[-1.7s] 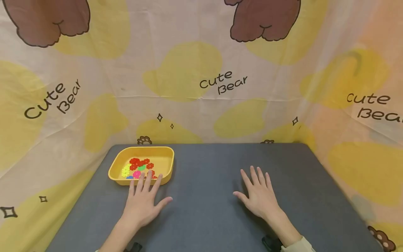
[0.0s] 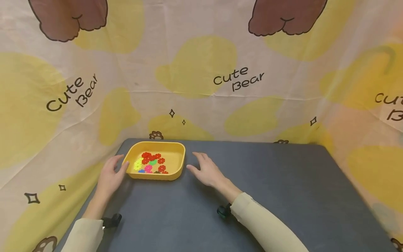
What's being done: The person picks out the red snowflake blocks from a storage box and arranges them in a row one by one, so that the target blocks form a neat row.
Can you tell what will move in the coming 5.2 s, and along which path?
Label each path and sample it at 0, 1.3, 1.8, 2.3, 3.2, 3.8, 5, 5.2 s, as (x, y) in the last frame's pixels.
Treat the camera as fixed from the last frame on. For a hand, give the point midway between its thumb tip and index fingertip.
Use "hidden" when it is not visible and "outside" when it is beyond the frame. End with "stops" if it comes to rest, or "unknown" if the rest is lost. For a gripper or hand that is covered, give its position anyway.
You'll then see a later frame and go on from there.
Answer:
yellow plastic storage box: (154, 160) (158, 161) (167, 160) (182, 161) (198, 173) (198, 177) stops
left hand: (123, 160) (133, 161) (143, 161) (155, 162) (173, 173) (171, 179) (172, 173) (172, 173)
right hand: (187, 159) (179, 162) (190, 162) (206, 163) (224, 176) (226, 179) (216, 168) (210, 166)

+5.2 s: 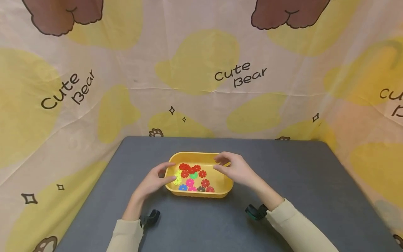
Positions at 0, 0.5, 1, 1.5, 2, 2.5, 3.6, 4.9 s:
red snowflake block: (202, 174) (202, 174) (202, 174) (202, 174) (201, 173) (214, 168) (248, 161) hidden
right hand: (211, 165) (199, 168) (197, 174) (198, 176) (198, 172) (210, 168) (247, 159) (230, 161)

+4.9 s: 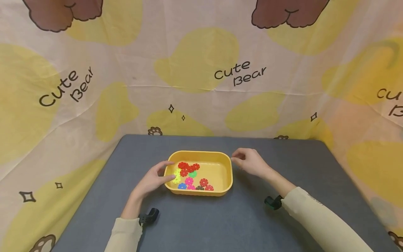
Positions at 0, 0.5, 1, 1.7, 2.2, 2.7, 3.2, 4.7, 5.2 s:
red snowflake block: (203, 183) (203, 183) (203, 183) (203, 182) (203, 181) (202, 179) (202, 173) (259, 153) (255, 161)
right hand: (229, 160) (213, 165) (198, 175) (198, 184) (198, 183) (197, 182) (197, 177) (256, 154) (251, 161)

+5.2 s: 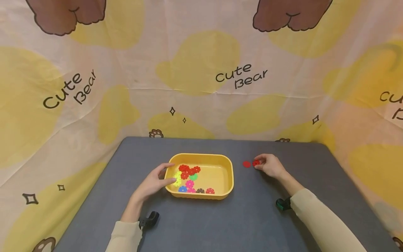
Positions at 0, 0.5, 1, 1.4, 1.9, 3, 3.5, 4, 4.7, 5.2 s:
red snowflake block: (210, 191) (210, 191) (210, 191) (210, 191) (210, 191) (209, 190) (207, 188) (206, 183) (214, 170) (241, 162)
right hand: (253, 164) (253, 164) (253, 162) (244, 159) (228, 163) (204, 190) (202, 189) (201, 183) (210, 171) (237, 162)

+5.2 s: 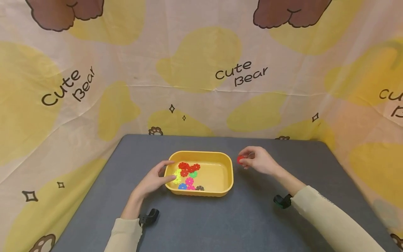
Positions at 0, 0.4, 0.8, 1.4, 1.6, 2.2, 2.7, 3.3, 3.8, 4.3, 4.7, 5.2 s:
red snowflake block: (241, 160) (258, 156) (264, 160) (264, 163) stops
right hand: (237, 160) (255, 155) (260, 159) (262, 160) (264, 158) (251, 152) (233, 154) (207, 160) (192, 165) (187, 168) (187, 171) (188, 172)

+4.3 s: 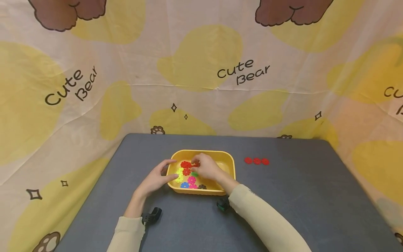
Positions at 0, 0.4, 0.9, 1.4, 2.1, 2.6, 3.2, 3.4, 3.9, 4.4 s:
red snowflake block: (194, 167) (194, 167) (195, 168) (196, 168) (207, 169) (232, 163) (259, 158) (266, 156) (276, 159) (275, 161)
right hand: (189, 167) (189, 170) (190, 171) (191, 170) (203, 171) (228, 165) (256, 158) (262, 157) (271, 159) (271, 161)

